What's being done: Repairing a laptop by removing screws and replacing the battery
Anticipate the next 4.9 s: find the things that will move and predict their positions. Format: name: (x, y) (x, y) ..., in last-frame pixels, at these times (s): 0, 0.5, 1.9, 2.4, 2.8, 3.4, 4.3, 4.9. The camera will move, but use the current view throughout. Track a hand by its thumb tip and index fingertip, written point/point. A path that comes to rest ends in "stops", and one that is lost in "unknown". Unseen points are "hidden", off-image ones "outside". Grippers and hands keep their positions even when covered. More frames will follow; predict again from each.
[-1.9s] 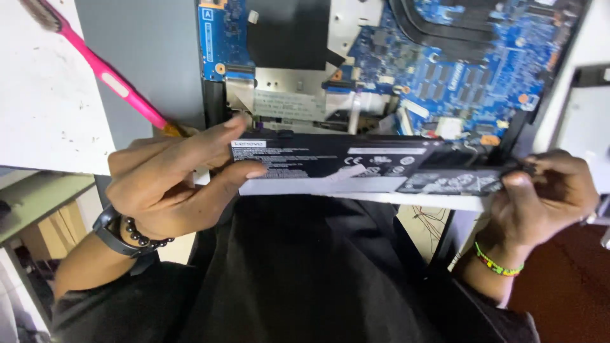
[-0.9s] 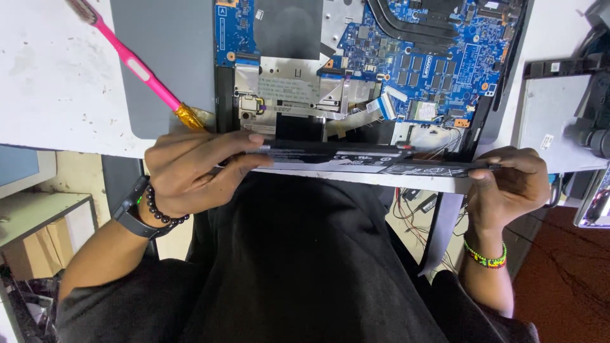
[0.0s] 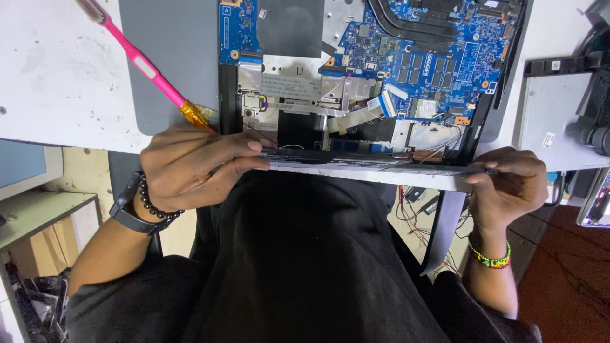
black Lenovo laptop battery: (367, 161) (377, 125) (357, 125) (349, 122) (353, 116) (358, 117) (362, 116) (355, 115)
left hand: (264, 157)/(253, 143) (270, 104)/(263, 87) (262, 107)/(248, 73) (263, 105)/(246, 78) (261, 96)/(247, 61) (258, 86)/(250, 60) (287, 144)/(274, 47) (271, 139)/(267, 73)
right hand: (469, 170)/(500, 169) (498, 135)/(523, 135) (476, 134)/(503, 135) (483, 133)/(496, 132) (474, 129)/(489, 130) (469, 134)/(490, 134) (461, 138)/(483, 126) (437, 159)/(459, 123)

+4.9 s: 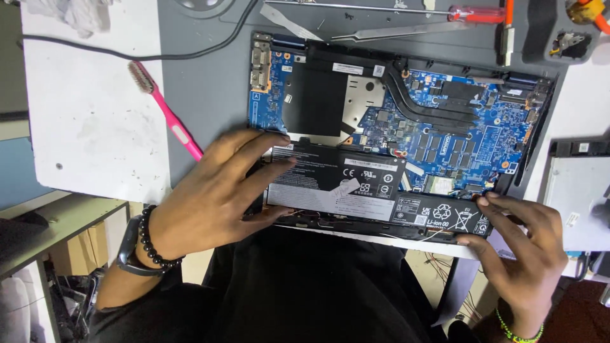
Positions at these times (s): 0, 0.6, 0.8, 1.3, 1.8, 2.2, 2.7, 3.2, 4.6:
left hand: (290, 215)/(291, 158) (278, 218)/(270, 181) (276, 215)/(277, 174) (287, 217)/(287, 163) (282, 215)/(280, 170) (281, 220)/(274, 164) (281, 218)/(278, 173) (288, 216)/(291, 170) (286, 217)/(279, 187)
right hand: (455, 235)/(481, 204) (463, 231)/(471, 208) (464, 233)/(470, 210) (486, 234)/(469, 206) (481, 230)/(484, 236) (483, 233)/(489, 240) (469, 235)/(475, 222) (487, 233)/(475, 217) (468, 236)/(490, 229)

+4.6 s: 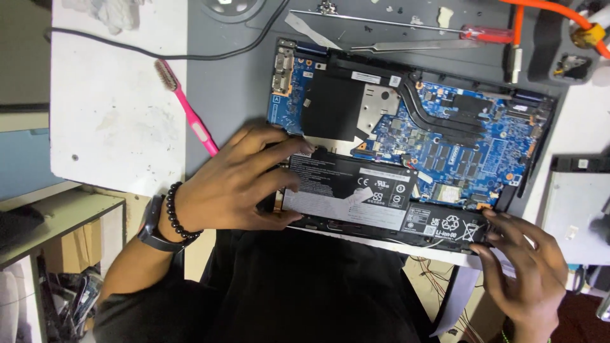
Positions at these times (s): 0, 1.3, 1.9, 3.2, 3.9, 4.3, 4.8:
black Lenovo laptop battery: (381, 202) (397, 199) (396, 200) (381, 201) (391, 202) stops
left hand: (300, 215)/(295, 185) (315, 210)/(310, 173) (310, 215)/(310, 170) (281, 214)/(276, 165) (295, 218)/(292, 171) (298, 215)/(292, 171) (302, 214)/(301, 181)
right hand: (473, 243)/(495, 236) (485, 245)/(520, 225) (504, 243)/(513, 224) (500, 244)/(509, 211) (495, 247)/(517, 217) (495, 246)/(515, 217) (497, 246)/(513, 221)

